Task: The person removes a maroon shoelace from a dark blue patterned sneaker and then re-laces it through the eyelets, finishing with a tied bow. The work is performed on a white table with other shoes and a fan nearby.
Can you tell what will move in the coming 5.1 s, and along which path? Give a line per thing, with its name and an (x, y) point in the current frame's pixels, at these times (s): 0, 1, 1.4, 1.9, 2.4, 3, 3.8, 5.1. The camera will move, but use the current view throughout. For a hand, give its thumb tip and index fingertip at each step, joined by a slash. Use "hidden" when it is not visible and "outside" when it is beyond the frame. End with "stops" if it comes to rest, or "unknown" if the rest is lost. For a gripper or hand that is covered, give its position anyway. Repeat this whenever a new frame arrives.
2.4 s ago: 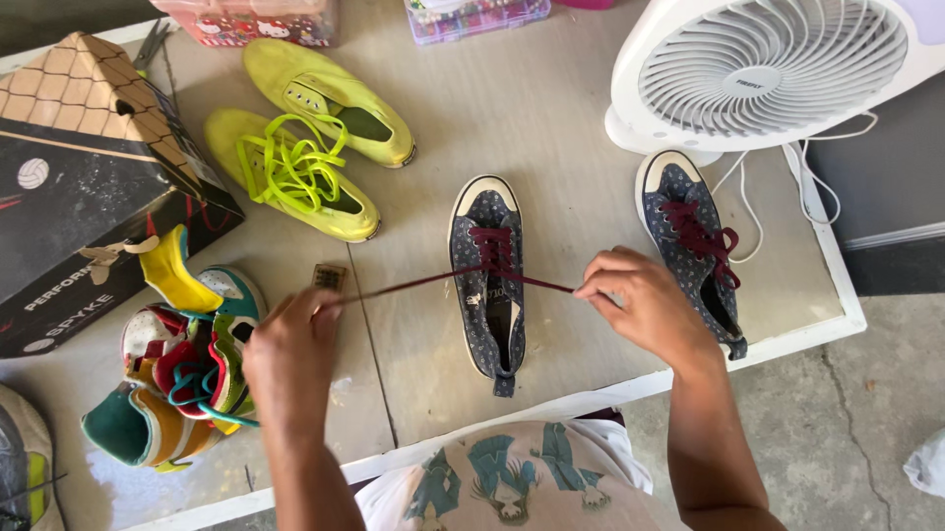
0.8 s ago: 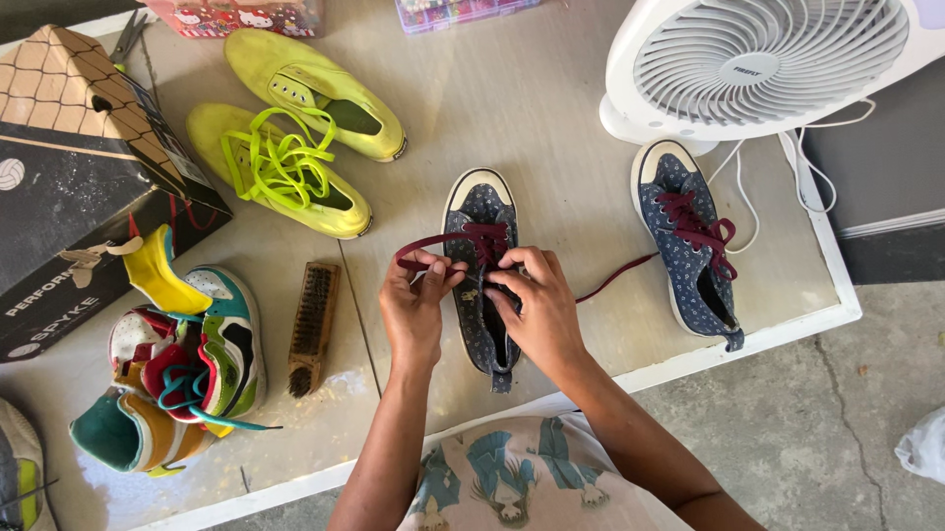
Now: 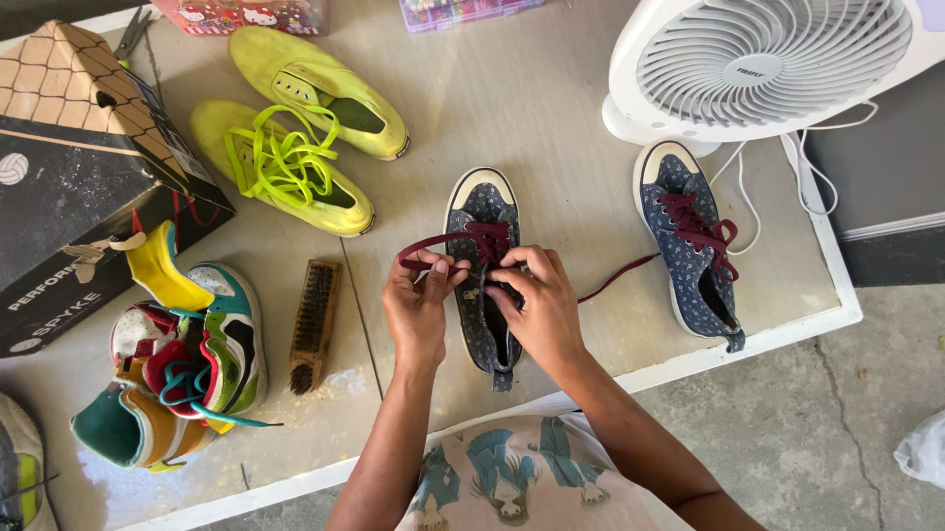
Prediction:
maroon shoelace: (483, 245) (492, 259) (494, 266) (495, 268) (492, 260) stops
left hand: (444, 262)/(440, 258) (478, 284)/(460, 248) (475, 284)/(469, 257) (477, 285)/(470, 270) (478, 287)/(482, 268) (478, 287)/(478, 264) (491, 268)/(494, 268) (478, 282)/(487, 282)
right hand: (490, 292)/(495, 277) (542, 363)/(552, 362) (563, 463)/(564, 454) (575, 472)/(571, 463) (506, 285)/(509, 270) (499, 295)/(493, 271) (502, 297)/(506, 285) (508, 304)/(503, 295)

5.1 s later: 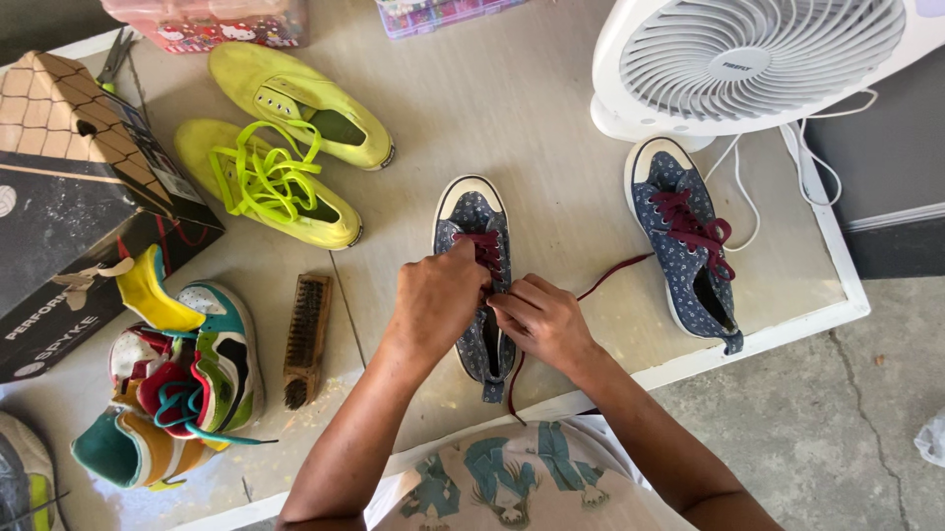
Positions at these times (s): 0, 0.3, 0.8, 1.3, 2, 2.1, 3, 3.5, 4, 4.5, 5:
dark blue patterned sneaker: (478, 286) (476, 288) (477, 285) (476, 287) (476, 291) (474, 297) (471, 316) (471, 316) (473, 300) stops
maroon shoelace: (486, 258) (485, 258) (484, 266) (485, 260) (482, 264) (478, 269) (549, 288) (545, 264) (496, 277) (494, 277) (485, 277)
left hand: (470, 288)/(479, 287) (475, 286)/(479, 282) (477, 286)/(480, 275) (470, 293)/(479, 285) (472, 281)/(469, 275) (469, 290)/(469, 283) (537, 293)/(534, 281) (489, 284)/(492, 242) (483, 319)/(455, 291) (473, 315)/(454, 296) (473, 316)/(460, 301)
right hand: (501, 309)/(495, 301) (501, 308)/(493, 300) (502, 304)/(504, 281) (497, 302)/(497, 283) (498, 304)/(505, 298) (495, 311)/(502, 297) (544, 293)/(538, 248) (572, 285)/(550, 305) (530, 283)/(532, 277) (516, 285)/(521, 279) (505, 291)/(508, 285)

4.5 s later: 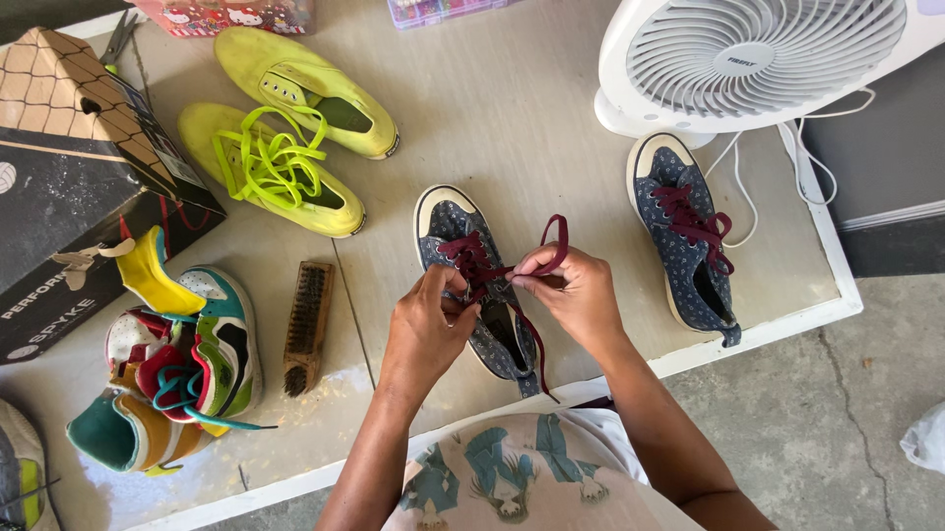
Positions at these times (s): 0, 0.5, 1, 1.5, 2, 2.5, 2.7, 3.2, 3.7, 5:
maroon shoelace: (496, 268) (488, 268) (490, 270) (481, 264) (491, 288) (493, 279) (488, 268) (480, 262) (479, 274) (475, 283)
left hand: (475, 306)/(456, 287) (475, 307)/(462, 292) (480, 310)/(482, 292) (489, 317)/(489, 313) (533, 501)/(533, 501) (553, 459)/(563, 441) (511, 326)/(509, 316) (491, 300)/(494, 290) (455, 320)/(464, 306) (468, 329)/(472, 310)
right hand: (518, 278)/(523, 271) (507, 283)/(511, 276) (504, 297)/(504, 272) (516, 281)/(540, 243) (501, 288)/(498, 281) (517, 300)/(497, 292) (528, 296)/(520, 276) (519, 289)/(527, 280) (519, 279)/(533, 286) (507, 257)/(489, 264)

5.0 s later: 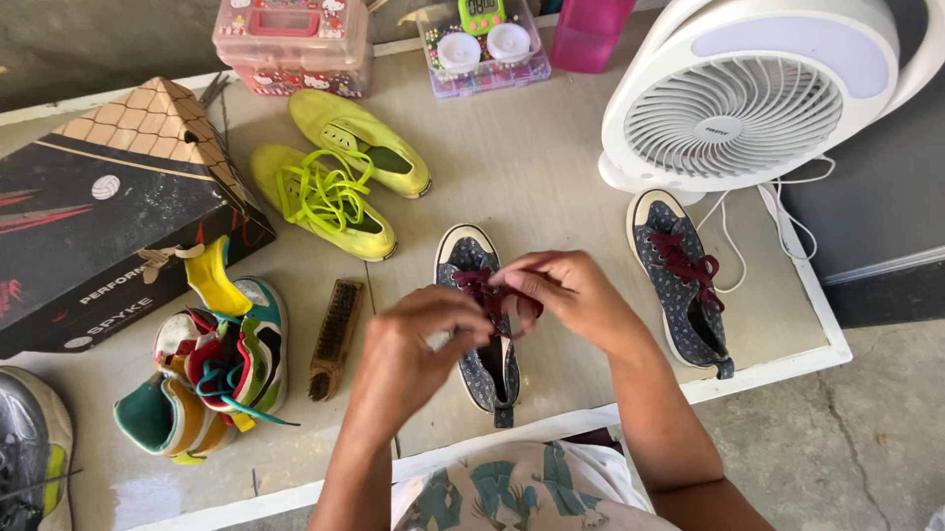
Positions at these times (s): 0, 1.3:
left hand: (480, 335)/(484, 317) (396, 339)/(400, 308)
right hand: (516, 279)/(500, 286) (572, 349)/(559, 302)

